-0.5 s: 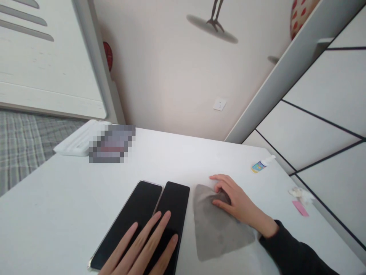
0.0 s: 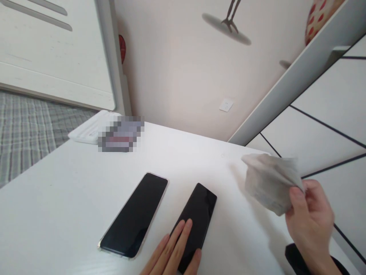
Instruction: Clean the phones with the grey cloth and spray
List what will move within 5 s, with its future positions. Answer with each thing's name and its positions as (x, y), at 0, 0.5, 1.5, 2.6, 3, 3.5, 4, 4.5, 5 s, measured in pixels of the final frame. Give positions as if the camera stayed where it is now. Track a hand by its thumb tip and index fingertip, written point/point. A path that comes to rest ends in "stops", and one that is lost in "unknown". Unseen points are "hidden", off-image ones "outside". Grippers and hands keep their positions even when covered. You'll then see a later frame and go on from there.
grey cleaning cloth: (272, 182) (194, 236) (188, 239) (207, 231) (197, 247) (210, 211) (203, 247) (214, 223) (202, 244)
black phone without a case: hidden (199, 207) (202, 215) (192, 239) (205, 210) (195, 233) (206, 216) (196, 233) (205, 211)
right hand: (289, 189)/(291, 198) outside/(179, 246) outside/(174, 251) outside/(194, 225) outside/(178, 238) outside/(195, 209) outside/(193, 241) outside/(202, 218) outside/(189, 238)

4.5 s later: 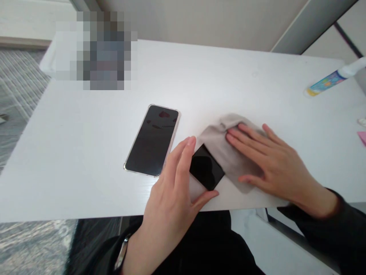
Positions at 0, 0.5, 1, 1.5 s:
grey cleaning cloth: (237, 150) (222, 167) (240, 157) (217, 165)
black phone without a case: (216, 158) (227, 137) (216, 155) (227, 134)
left hand: (215, 190)/(193, 141) (213, 189)/(194, 143) (213, 188)/(192, 144) (204, 182)/(191, 145)
right hand: (228, 193)/(222, 147) (224, 222)/(208, 163) (233, 205)/(227, 154) (218, 228)/(201, 156)

